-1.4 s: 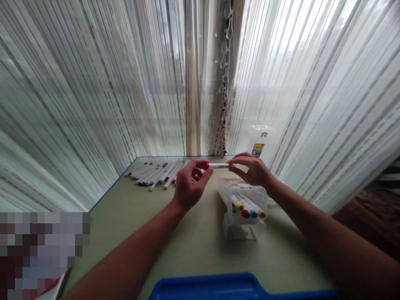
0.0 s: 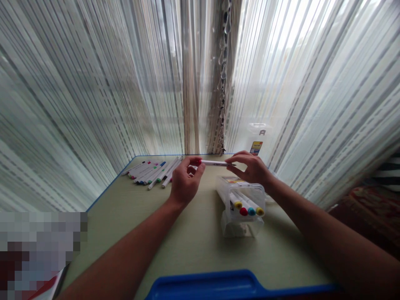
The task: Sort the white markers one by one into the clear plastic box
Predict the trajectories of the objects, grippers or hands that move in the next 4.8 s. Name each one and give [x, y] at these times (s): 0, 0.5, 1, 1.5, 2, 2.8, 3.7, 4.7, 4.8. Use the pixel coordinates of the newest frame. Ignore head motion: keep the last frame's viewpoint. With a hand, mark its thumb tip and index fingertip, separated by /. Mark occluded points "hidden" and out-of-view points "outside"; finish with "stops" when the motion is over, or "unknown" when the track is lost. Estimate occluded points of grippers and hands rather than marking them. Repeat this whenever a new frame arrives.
white marker with red cap: [216, 163] [215, 163] [214, 163] [214, 161] [217, 162] [221, 158] [296, 145] [265, 199] [262, 202]
left hand: [206, 165]/[202, 161] [206, 164]/[202, 162] [204, 164]/[201, 161] [203, 162]/[201, 161] [205, 163]/[201, 159] [198, 160]/[201, 163] [198, 162]/[200, 163] [201, 168]/[202, 169] [201, 169]/[202, 170]
right hand: [228, 167]/[224, 165] [228, 167]/[225, 165] [228, 167]/[225, 165] [228, 167]/[225, 160] [228, 166]/[225, 163] [234, 158]/[234, 154] [336, 144]/[344, 132] [288, 208]/[283, 202] [279, 211]/[274, 209]

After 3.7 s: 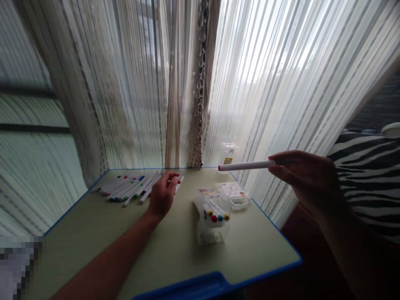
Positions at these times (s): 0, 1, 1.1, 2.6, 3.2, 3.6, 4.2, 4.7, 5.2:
white marker with red cap: [249, 166] [230, 207] [227, 210] [212, 204] stops
left hand: [178, 177]/[180, 178] [180, 183]/[182, 183] [181, 184]/[182, 185] [182, 186]/[183, 189] [183, 186]/[183, 190] [183, 186]/[183, 190] [182, 187]/[183, 192] [175, 183]/[176, 185] [176, 190]/[177, 190]
right hand: [267, 167]/[271, 160] [243, 213]/[239, 208] [237, 216]/[233, 214] [230, 223]/[209, 211] [229, 223]/[208, 212] [229, 222]/[208, 211] [211, 159]/[211, 167] [210, 175]/[216, 186] [209, 178]/[216, 188]

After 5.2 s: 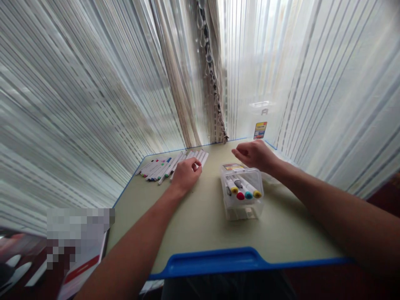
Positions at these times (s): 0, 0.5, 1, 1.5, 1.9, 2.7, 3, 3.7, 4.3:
white marker with green cap: [203, 163] [201, 163] [203, 166] [207, 166] [211, 157] stops
left hand: [199, 169]/[201, 169] [202, 173]/[201, 171] [203, 174]/[204, 170] [205, 170]/[206, 167] [203, 165]/[207, 160] [208, 163]/[209, 162] [208, 163]/[210, 163] [209, 164]/[210, 165] [208, 163]/[208, 163]

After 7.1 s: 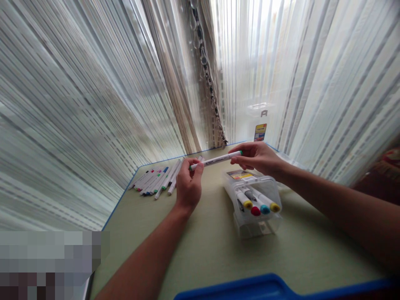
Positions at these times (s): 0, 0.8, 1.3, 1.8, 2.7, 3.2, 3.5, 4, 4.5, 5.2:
right hand: [230, 160]/[228, 156] [229, 161]/[232, 158] [231, 154]/[232, 156] [231, 151]/[232, 157] [232, 152]/[231, 156] [233, 151]/[230, 153] [231, 157]/[229, 153] [234, 151]/[231, 152] [235, 149]/[230, 152] [231, 157]/[233, 157]

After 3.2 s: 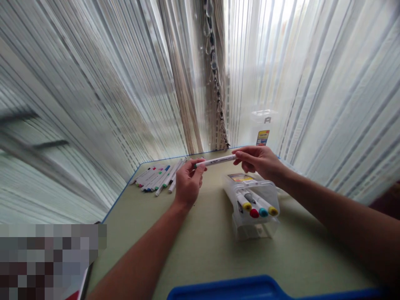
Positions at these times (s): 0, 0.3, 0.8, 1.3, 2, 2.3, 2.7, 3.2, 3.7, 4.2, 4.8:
left hand: [206, 164]/[205, 162] [207, 166]/[205, 163] [203, 163]/[205, 162] [201, 161]/[205, 163] [213, 167]/[207, 167] [212, 167]/[208, 166] [206, 163]/[207, 163] [203, 163]/[207, 164] [211, 166]/[208, 166] [212, 166]/[210, 169] [204, 160]/[208, 165]

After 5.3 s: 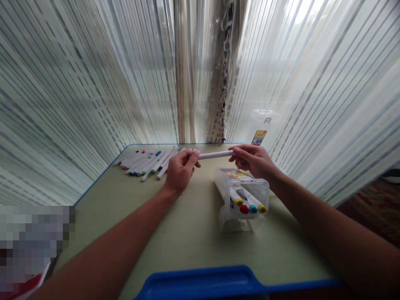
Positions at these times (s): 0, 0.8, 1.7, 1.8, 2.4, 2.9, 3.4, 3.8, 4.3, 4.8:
white marker with green cap: [215, 154] [215, 158] [217, 159] [217, 160] [215, 155] [215, 154] [216, 155] [218, 153] [225, 153] [229, 156]
left hand: [202, 154]/[201, 160] [204, 158]/[201, 160] [208, 162]/[201, 162] [208, 161]/[201, 162] [198, 153]/[199, 156] [196, 153]/[199, 155] [202, 155]/[200, 156] [204, 154]/[202, 155] [209, 160]/[204, 155] [212, 162]/[207, 157]
right hand: [233, 152]/[229, 155] [228, 157]/[227, 157] [227, 159]/[227, 157] [227, 159]/[228, 158] [233, 150]/[228, 154] [236, 146]/[227, 151] [232, 151]/[229, 151] [232, 152]/[234, 150] [243, 156]/[243, 151] [245, 161]/[245, 155]

